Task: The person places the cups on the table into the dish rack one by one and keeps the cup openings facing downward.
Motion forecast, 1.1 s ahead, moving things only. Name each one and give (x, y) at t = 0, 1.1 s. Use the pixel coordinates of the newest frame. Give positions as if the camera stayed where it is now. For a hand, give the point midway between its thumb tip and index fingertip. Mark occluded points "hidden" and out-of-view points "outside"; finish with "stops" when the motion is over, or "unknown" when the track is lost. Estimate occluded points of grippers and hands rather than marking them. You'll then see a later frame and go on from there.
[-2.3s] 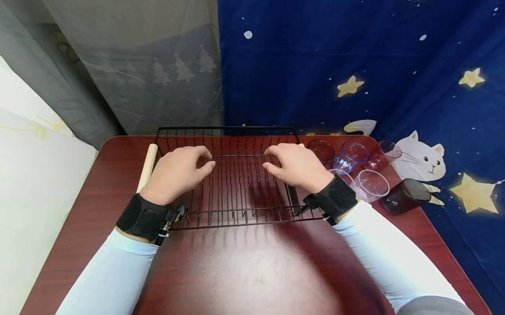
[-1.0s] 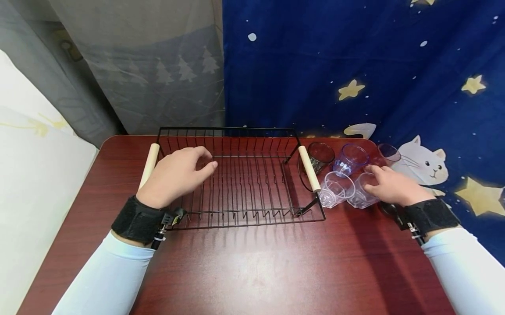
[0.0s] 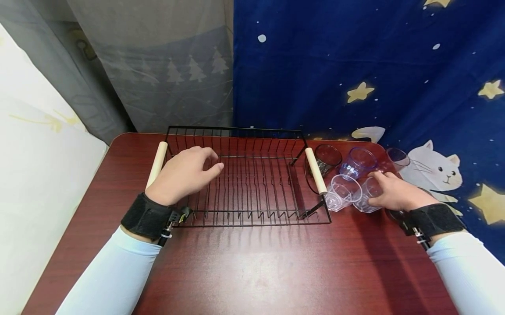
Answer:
clear faceted cup: (370, 194) (369, 150)
right hand: (371, 190) (376, 146)

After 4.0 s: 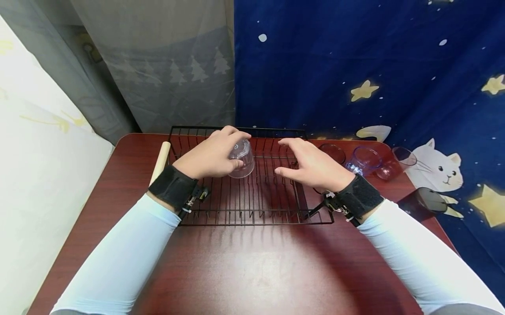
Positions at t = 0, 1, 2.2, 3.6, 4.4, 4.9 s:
left hand: (252, 150) (254, 148) (242, 145) (235, 158) stops
right hand: (282, 156) (290, 159) (280, 148) (340, 139) (359, 154) (358, 157)

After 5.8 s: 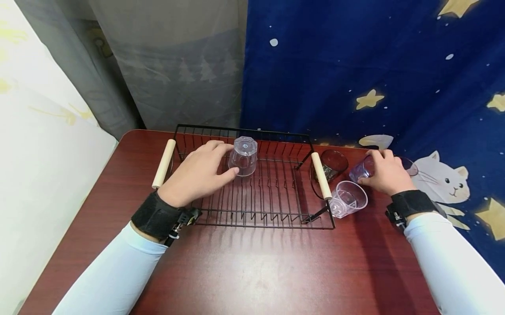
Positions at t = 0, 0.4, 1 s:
blue translucent cup: (364, 170) (374, 160) (353, 146)
right hand: (367, 167) (378, 157) (358, 144)

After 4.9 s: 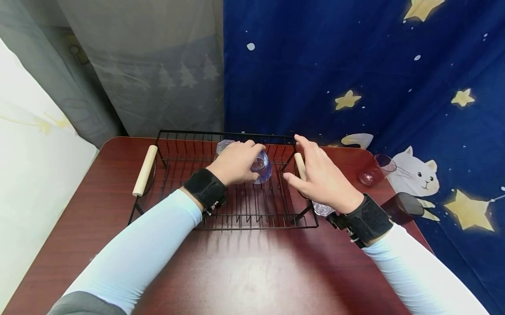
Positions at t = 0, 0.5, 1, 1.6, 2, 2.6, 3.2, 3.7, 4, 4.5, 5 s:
clear faceted cup: (322, 208) (322, 208) (322, 208) (322, 208) (322, 208) (322, 208) (322, 208) (322, 208) (322, 208) (326, 197) (334, 183)
left hand: (266, 162) (270, 159) (272, 158) (270, 153) (268, 147) (249, 158) (234, 169) stops
right hand: (294, 155) (288, 164) (291, 166) (291, 167) (286, 169) unknown

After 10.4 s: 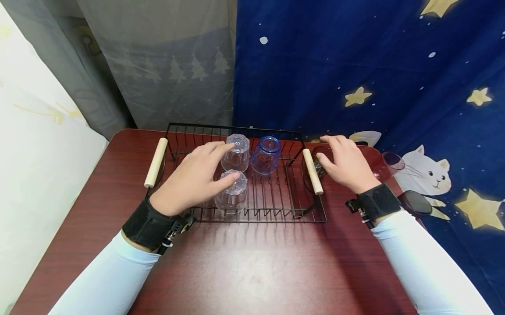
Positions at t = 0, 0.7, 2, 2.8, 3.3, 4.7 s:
smoky dark faceted cup: (321, 162) (321, 159) (343, 149) (289, 173) (276, 181) (284, 187)
left hand: (240, 160) (236, 162) (239, 160) (252, 171) (264, 181) (285, 178)
right hand: (323, 146) (321, 151) (348, 145) (295, 172) (288, 180) (299, 169)

